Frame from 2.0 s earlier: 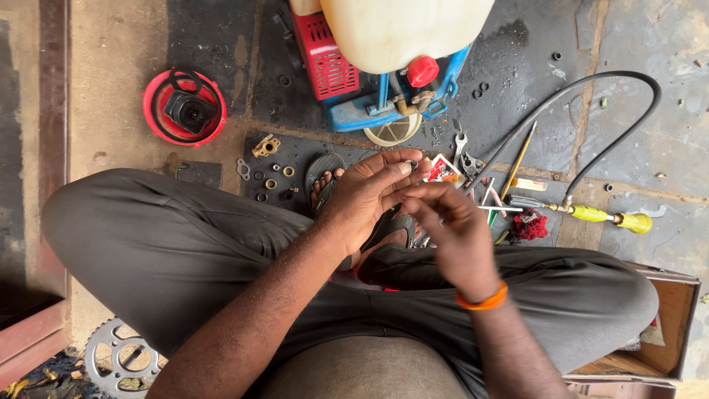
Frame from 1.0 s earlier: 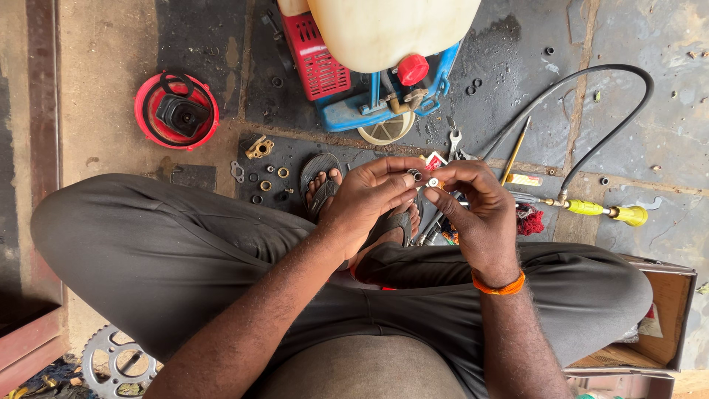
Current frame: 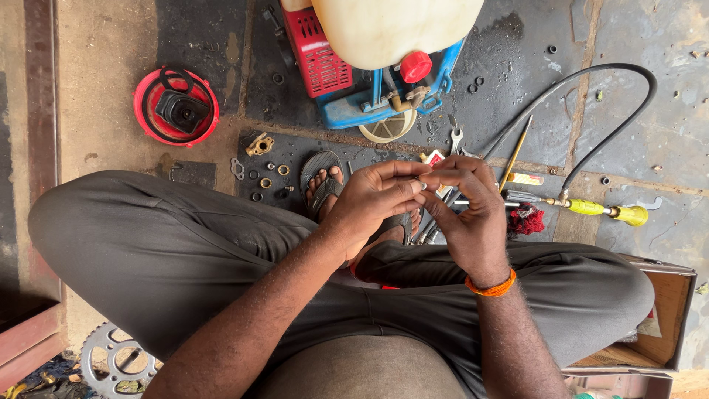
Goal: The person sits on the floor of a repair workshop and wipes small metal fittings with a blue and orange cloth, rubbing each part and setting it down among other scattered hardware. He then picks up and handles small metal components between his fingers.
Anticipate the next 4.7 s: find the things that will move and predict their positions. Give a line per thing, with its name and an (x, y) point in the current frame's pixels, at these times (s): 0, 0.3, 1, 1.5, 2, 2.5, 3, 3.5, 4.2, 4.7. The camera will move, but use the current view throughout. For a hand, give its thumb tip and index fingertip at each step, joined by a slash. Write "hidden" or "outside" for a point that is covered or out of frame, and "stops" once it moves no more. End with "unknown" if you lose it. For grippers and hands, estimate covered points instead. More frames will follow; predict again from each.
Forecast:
small cylindrical metal fitting: (421, 184) (407, 175) (406, 175) (406, 175) hidden hidden hidden (428, 183) (259, 176) (105, 169)
left hand: (414, 184)/(426, 170) (401, 173)/(416, 162) (403, 176)/(417, 163) (400, 175)/(418, 166) (408, 172)/(426, 184) (400, 158)/(423, 177) (400, 161)/(413, 171) (423, 183)/(429, 187) (240, 124)/(237, 111) (114, 194)/(105, 189)
right hand: (417, 197)/(427, 178) (411, 202)/(419, 181) (390, 216)/(392, 199) (414, 196)/(409, 180) (422, 191)/(428, 183) (398, 206)/(413, 195) (407, 207)/(408, 192) (433, 189)/(428, 171) (461, 214)/(478, 175) (445, 288)/(449, 264)

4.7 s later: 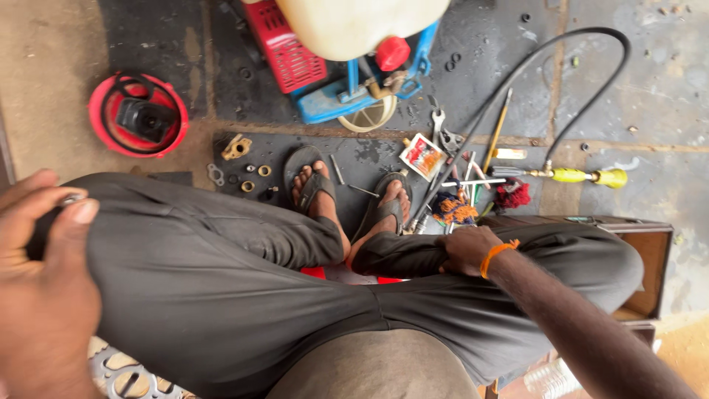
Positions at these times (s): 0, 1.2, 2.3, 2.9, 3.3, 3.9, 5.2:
small cylindrical metal fitting: (71, 199) (24, 245) (298, 147) (378, 195) (381, 194) (384, 198) (362, 218)
black rubber seal ring: hidden hidden (364, 196) (377, 193) (386, 200) (389, 201) (359, 226)
left hand: (86, 224)/(75, 220) (9, 224)/outside (283, 161)/(286, 152) (371, 206)/(389, 207) (370, 201)/(385, 204) (372, 219)/(374, 187) (363, 237)/(354, 225)
right hand: (441, 269)/(442, 245) (277, 198)/(268, 191) (381, 196)/(372, 193) (391, 198)/(374, 186) (383, 227)/(374, 188) (397, 216)/(399, 190) (365, 242)/(372, 219)

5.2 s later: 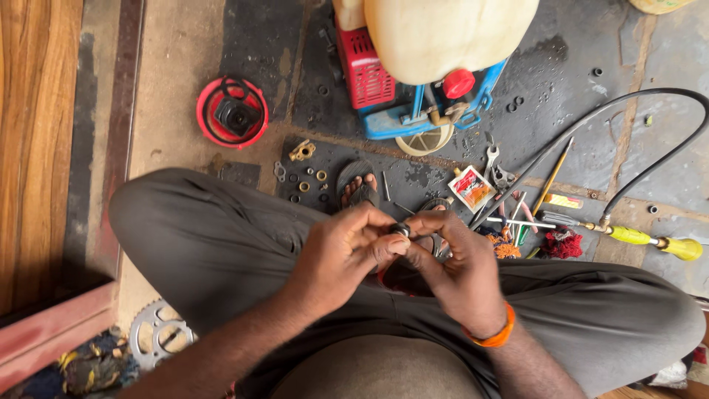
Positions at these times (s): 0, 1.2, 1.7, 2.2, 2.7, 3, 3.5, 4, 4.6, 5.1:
small cylindrical metal fitting: (401, 232) (410, 225) (417, 218) hidden hidden hidden (270, 153) stops
black rubber seal ring: (399, 229) (414, 225) hidden hidden hidden hidden hidden hidden (458, 201) (462, 211)
small cylindrical metal fitting: (309, 171) (309, 171) (309, 171) (309, 171) (309, 171) (309, 171) hidden hidden (459, 206) (460, 216)
left hand: (402, 238)/(395, 228) (397, 223)/(425, 231) (412, 218)/(412, 212) (288, 93)/(285, 97) (272, 149)/(260, 149) (270, 152)/(259, 152) (308, 173)/(297, 176) (354, 165)/(351, 176) (436, 192)/(442, 206) (452, 219)/(454, 201)
right hand: (402, 247)/(412, 226) (409, 244)/(406, 208) (410, 232)/(423, 206) (540, 196)/(560, 163) (507, 197)/(516, 158) (500, 197)/(512, 155) (488, 203)/(500, 161) (464, 205)/(474, 169) (453, 218)/(448, 194) (453, 231)/(457, 185)

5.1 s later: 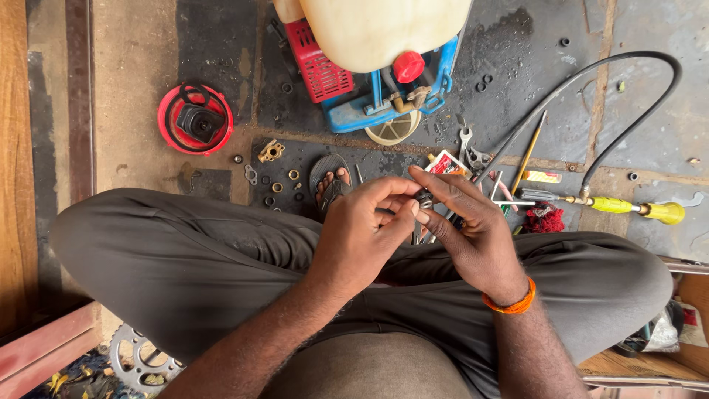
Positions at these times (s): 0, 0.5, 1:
right hand: (417, 218)/(417, 172) (421, 224)/(419, 186) (423, 210)/(427, 182)

